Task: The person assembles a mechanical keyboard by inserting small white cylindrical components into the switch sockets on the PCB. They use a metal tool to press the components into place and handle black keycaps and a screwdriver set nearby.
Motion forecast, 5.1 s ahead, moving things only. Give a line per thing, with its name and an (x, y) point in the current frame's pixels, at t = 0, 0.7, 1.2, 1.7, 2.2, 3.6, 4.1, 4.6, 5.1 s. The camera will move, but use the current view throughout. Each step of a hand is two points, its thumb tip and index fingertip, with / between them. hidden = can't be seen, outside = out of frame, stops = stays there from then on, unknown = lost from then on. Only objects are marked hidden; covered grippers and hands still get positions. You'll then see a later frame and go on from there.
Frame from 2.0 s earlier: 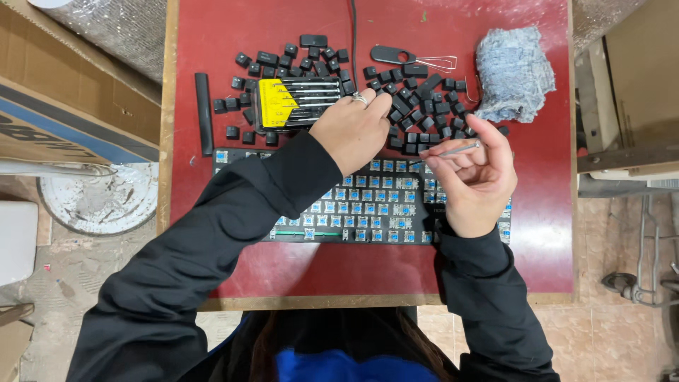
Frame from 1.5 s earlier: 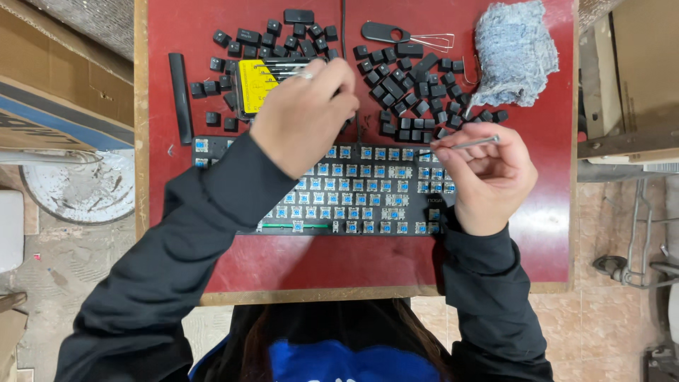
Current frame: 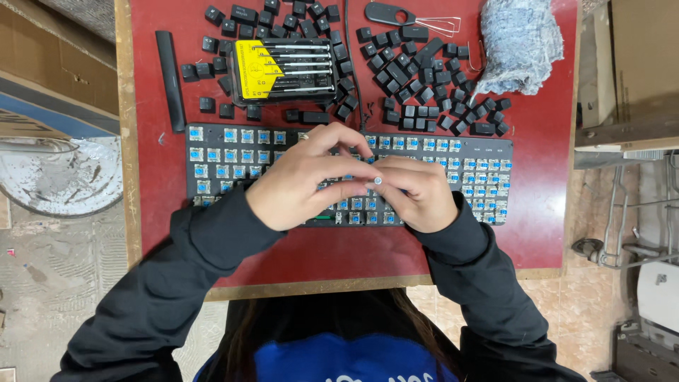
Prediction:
thin silver precision screwdriver: (375, 181) (372, 177) (372, 173) (369, 173) (374, 171) (373, 170) (366, 166) (376, 168) (382, 168)
left hand: (365, 190)/(382, 169) (381, 183)/(374, 175) (381, 179)/(367, 174) (367, 176)/(368, 175) (372, 173)/(362, 171) (365, 177)/(356, 172) (362, 176)/(355, 171) (364, 175)/(356, 172) (367, 172)/(360, 173)
right hand: (372, 181)/(362, 178) (363, 175)/(368, 184) (357, 176)/(365, 179) (366, 179)/(370, 137) (356, 189)/(369, 160) (366, 187)/(373, 140) (369, 178)/(374, 142) (372, 177)/(372, 137) (372, 177)/(375, 143)

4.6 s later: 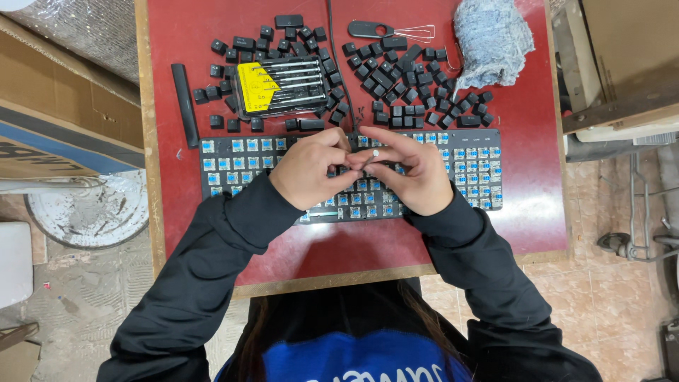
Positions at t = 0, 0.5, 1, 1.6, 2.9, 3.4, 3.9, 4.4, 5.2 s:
thin silver precision screwdriver: (367, 160) (373, 159) (412, 144) (423, 146) (426, 147) (427, 146) (395, 158) (407, 151) (426, 145)
left hand: (360, 171)/(352, 170) (362, 169)/(357, 170) (358, 183)/(349, 189) (345, 176)/(343, 178) (354, 168)/(348, 178) (351, 176)/(348, 189) (335, 170)/(332, 176) (354, 183)/(349, 191) (361, 175)/(352, 190)
right hand: (365, 169)/(360, 132) (365, 169)/(363, 137) (406, 144)/(418, 111) (414, 146)/(428, 115) (418, 146)/(432, 116) (417, 147)/(431, 116) (383, 163)/(389, 143) (395, 153)/(398, 133) (432, 134)/(440, 116)

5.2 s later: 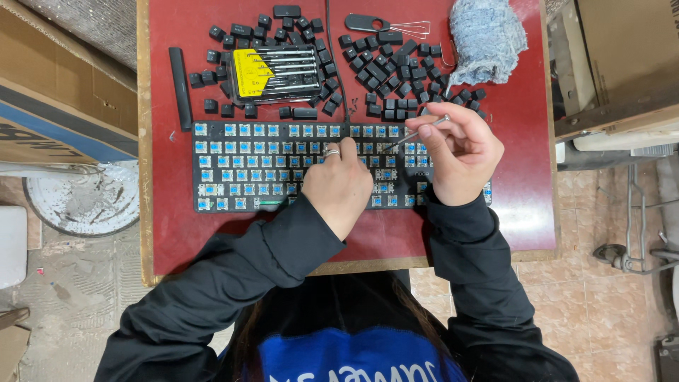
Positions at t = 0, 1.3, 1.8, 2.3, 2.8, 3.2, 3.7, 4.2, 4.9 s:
thin silver precision screwdriver: (415, 134) (412, 136) (394, 159) (370, 178) (370, 174) (371, 172) (412, 146) (535, 151) (529, 200)
left hand: (353, 165)/(344, 180) (346, 175)/(342, 182) (343, 165)/(338, 174) (340, 165)/(339, 171) (342, 169)/(338, 168) (345, 178)/(337, 175) (344, 133)/(339, 131) (331, 94)/(334, 107) (153, 132)/(160, 134)
right hand: (421, 123)/(429, 105) (411, 130)/(417, 111) (385, 151)/(391, 141) (359, 178)/(360, 178) (361, 171)/(359, 175) (363, 170)/(360, 174) (395, 148)/(404, 147) (551, 145)/(570, 135) (561, 198)/(550, 195)

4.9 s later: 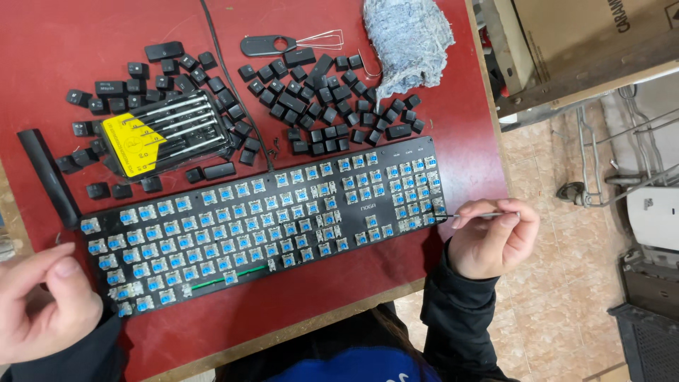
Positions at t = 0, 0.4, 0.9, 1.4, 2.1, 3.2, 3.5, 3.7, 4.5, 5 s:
thin silver precision screwdriver: (480, 215) (482, 218) (479, 216) (483, 211) (484, 147) (457, 129) (457, 126) (455, 128) (459, 116) (455, 126)
left hand: (24, 248)/(39, 241) (82, 258)/(79, 246) (84, 254)/(79, 243) (53, 244)/(66, 241) (56, 239)/(67, 237) (59, 223)/(65, 222) (200, 213)/(198, 220) (341, 207)/(327, 197) (467, 129)/(466, 128) (457, 128)/(453, 126)
right hand: (510, 210)/(499, 207) (517, 216)/(503, 202) (509, 209)/(496, 193) (520, 206)/(504, 190) (483, 140)/(480, 134) (460, 121)/(447, 121) (459, 121)/(446, 118) (459, 121)/(445, 119) (440, 128)/(436, 134) (430, 131)/(443, 139)

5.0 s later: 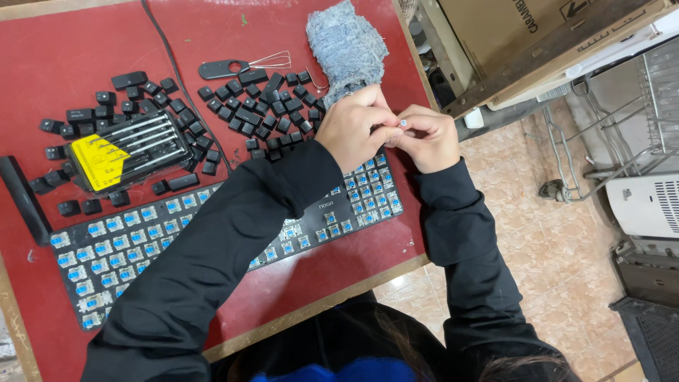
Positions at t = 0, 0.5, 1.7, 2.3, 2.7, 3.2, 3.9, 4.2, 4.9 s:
thin silver precision screwdriver: (399, 127) (395, 124) (402, 118) (403, 116) (396, 116) (393, 120) (431, 100) (434, 99) (417, 104)
left hand: (401, 129)/(397, 127) (398, 127)/(387, 126) (407, 126)/(399, 118) (413, 130)/(401, 117) (399, 125)/(413, 98) (380, 137)/(385, 90) (340, 126)/(347, 100) (253, 137)/(254, 127) (187, 157)/(181, 165)
right hand: (378, 134)/(390, 140) (379, 131)/(385, 144) (381, 128)/(388, 108) (381, 131)/(402, 83) (385, 133)/(402, 79) (381, 134)/(404, 71) (410, 109)/(445, 58) (415, 107)/(443, 63) (403, 113)/(413, 90)

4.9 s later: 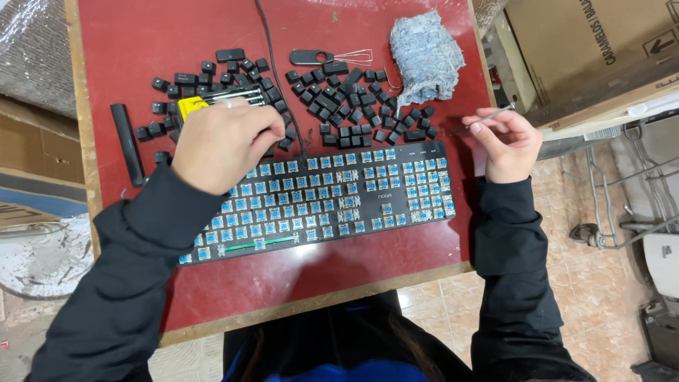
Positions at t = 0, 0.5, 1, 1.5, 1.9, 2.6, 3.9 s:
thin silver precision screwdriver: (486, 119) (418, 168) (395, 174) (405, 172) (412, 175) (429, 168) (274, 235)
left hand: (274, 135)/(270, 141) (142, 135)/(131, 142) (108, 136)/(99, 132) (62, 148)/(77, 131) (78, 150)/(82, 138) (110, 160)/(127, 159) (273, 243)/(274, 232)
right hand: (470, 126)/(485, 105) (402, 164)/(405, 157) (381, 171)/(386, 171) (396, 168)/(403, 172) (400, 171)/(406, 174) (416, 167)/(425, 171) (277, 240)/(272, 245)

